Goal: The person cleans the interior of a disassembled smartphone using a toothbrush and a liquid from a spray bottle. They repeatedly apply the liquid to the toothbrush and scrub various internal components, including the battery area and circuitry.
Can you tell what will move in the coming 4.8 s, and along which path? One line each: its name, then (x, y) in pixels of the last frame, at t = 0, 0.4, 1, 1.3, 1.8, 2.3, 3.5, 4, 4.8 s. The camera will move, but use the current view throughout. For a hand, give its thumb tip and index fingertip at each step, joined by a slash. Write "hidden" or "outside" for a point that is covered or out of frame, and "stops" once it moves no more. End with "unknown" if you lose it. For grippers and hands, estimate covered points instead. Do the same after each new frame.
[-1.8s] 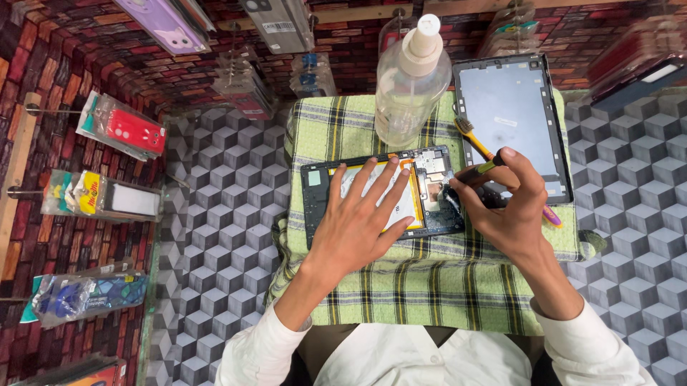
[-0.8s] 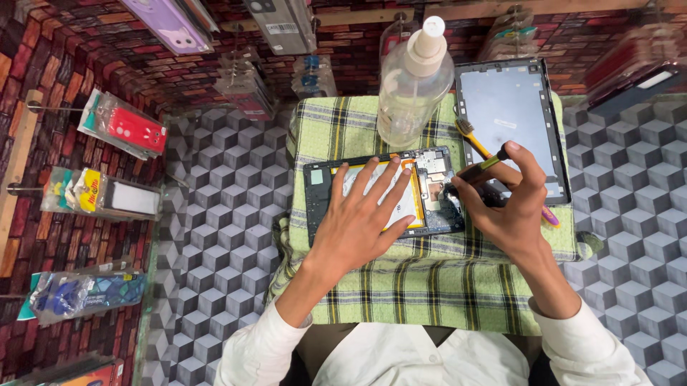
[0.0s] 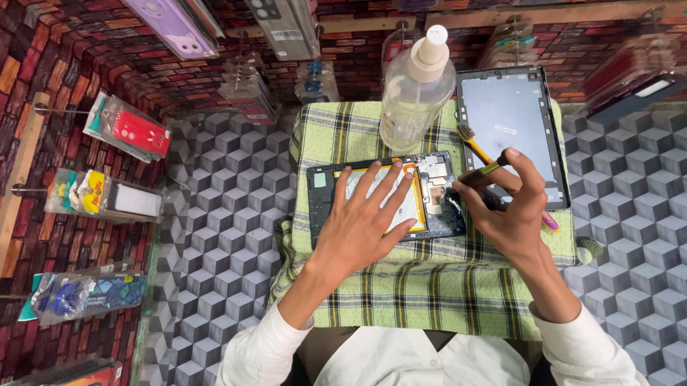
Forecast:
black and yellow precision screwdriver: (484, 170) (484, 172) (484, 173) (484, 172) (484, 171) (485, 171) (490, 179) (402, 174) (373, 191)
left hand: (413, 224)/(406, 175) (412, 224)/(406, 174) (413, 224)/(406, 174) (413, 223)/(406, 175) (413, 223)/(407, 174) (376, 215)/(375, 182) (345, 217)/(340, 209) (334, 224)/(335, 207) (334, 222)/(333, 214)
right hand: (460, 184)/(511, 148) (461, 182)/(510, 156) (460, 183)/(510, 157) (460, 183)/(510, 156) (459, 183)/(508, 152) (460, 182)/(512, 152) (458, 186)/(515, 166) (377, 192)/(412, 135) (361, 207)/(371, 159)

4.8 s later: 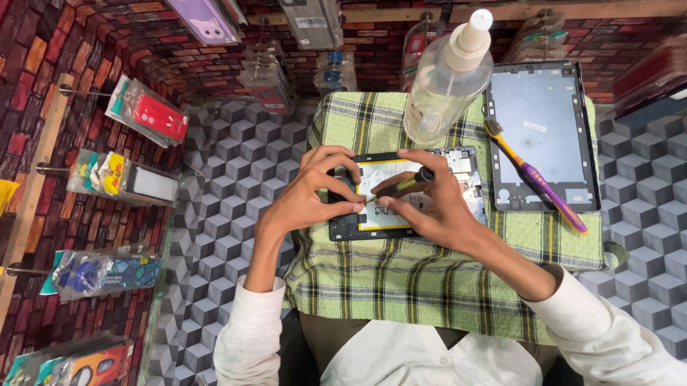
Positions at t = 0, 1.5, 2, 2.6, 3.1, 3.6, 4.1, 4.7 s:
black and yellow precision screwdriver: (401, 186) (402, 187) (400, 184) (400, 186) (398, 188) (399, 193) (429, 192) (523, 205)
right hand: (387, 201)/(403, 153) (387, 201)/(401, 156) (386, 201)/(402, 156) (384, 200)/(400, 158) (384, 202)/(399, 161) (383, 205)/(400, 166) (405, 200)/(435, 171) (484, 209)/(537, 187)

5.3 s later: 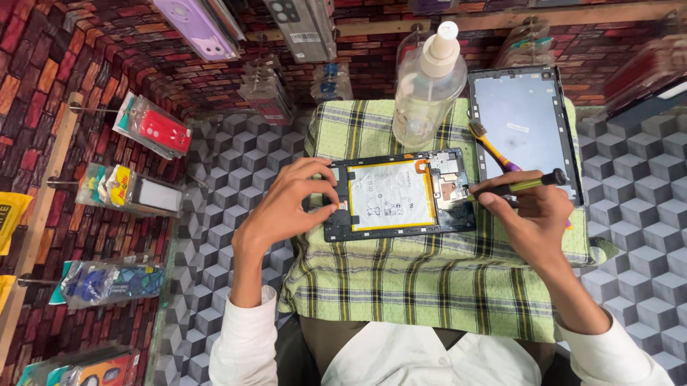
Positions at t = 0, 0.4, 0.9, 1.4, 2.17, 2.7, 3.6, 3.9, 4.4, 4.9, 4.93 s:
left hand: (333, 212)/(334, 205) (361, 211)/(368, 200) (410, 229)/(414, 192) (420, 238)/(420, 183) (420, 246)/(422, 184) stops
right hand: (484, 193)/(489, 182) (478, 189)/(485, 182) (482, 184)/(492, 173) (485, 182)/(498, 169) (479, 186)/(485, 185) (475, 185)/(480, 183) (476, 186)/(481, 184) (479, 185)/(484, 186) (479, 186)/(487, 189) (480, 190)/(487, 197) (481, 190)/(488, 197)

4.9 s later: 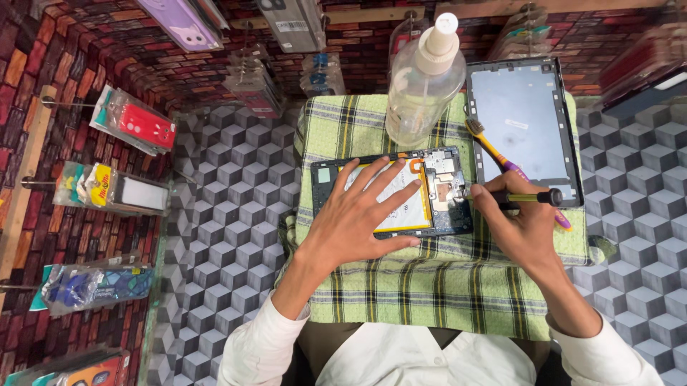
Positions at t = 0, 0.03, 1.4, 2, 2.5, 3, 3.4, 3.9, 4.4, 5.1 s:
black and yellow precision screwdriver: (517, 197) (518, 197) (454, 142) (458, 143) (458, 151) (456, 148) (455, 146) (454, 158) (446, 148) (435, 153)
left hand: (416, 244)/(417, 182) (416, 244)/(417, 182) (415, 239)/(426, 193) (415, 240)/(409, 171) (415, 249)/(413, 181) (418, 255)/(413, 192) stops
right hand: (477, 187)/(484, 194) (477, 187)/(484, 194) (436, 146)/(439, 143) (436, 144)/(441, 145) (440, 154)/(444, 156) (441, 158)/(444, 156) (442, 161)/(469, 115) (444, 170)/(476, 130) (437, 166)/(456, 128) (431, 164)/(440, 132)

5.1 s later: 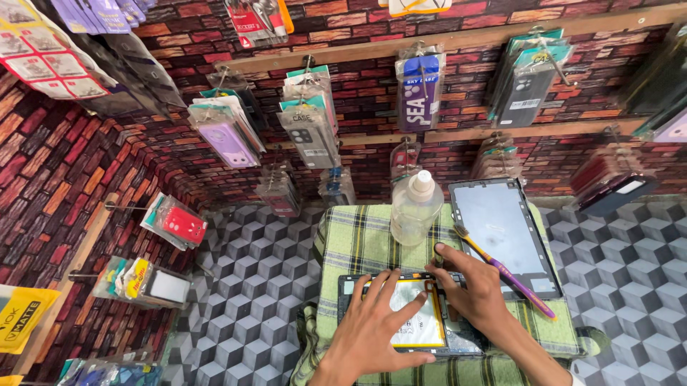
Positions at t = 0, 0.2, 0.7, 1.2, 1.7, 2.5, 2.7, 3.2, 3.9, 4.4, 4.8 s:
black and yellow precision screwdriver: (438, 261) (438, 258) (438, 258) (441, 258) (447, 256) (466, 259) (436, 282) (377, 218) (395, 170) (395, 180) (402, 175)
left hand: (430, 361)/(421, 297) (430, 361)/(421, 296) (430, 360)/(421, 294) (432, 363)/(422, 298) (432, 361)/(422, 295) (438, 337)/(417, 281) (438, 314)/(435, 266) (415, 247)/(388, 209) (440, 209)/(402, 170) (442, 217)/(407, 173) (447, 210)/(403, 159)
right hand: (435, 269)/(440, 244) (438, 271)/(441, 245) (443, 273)/(440, 242) (441, 268)/(446, 242) (437, 269)/(454, 239) (451, 280)/(482, 252) (429, 301)/(448, 270) (429, 214)/(454, 162) (413, 192)/(417, 161) (421, 193)/(419, 165) (413, 184)/(421, 148)

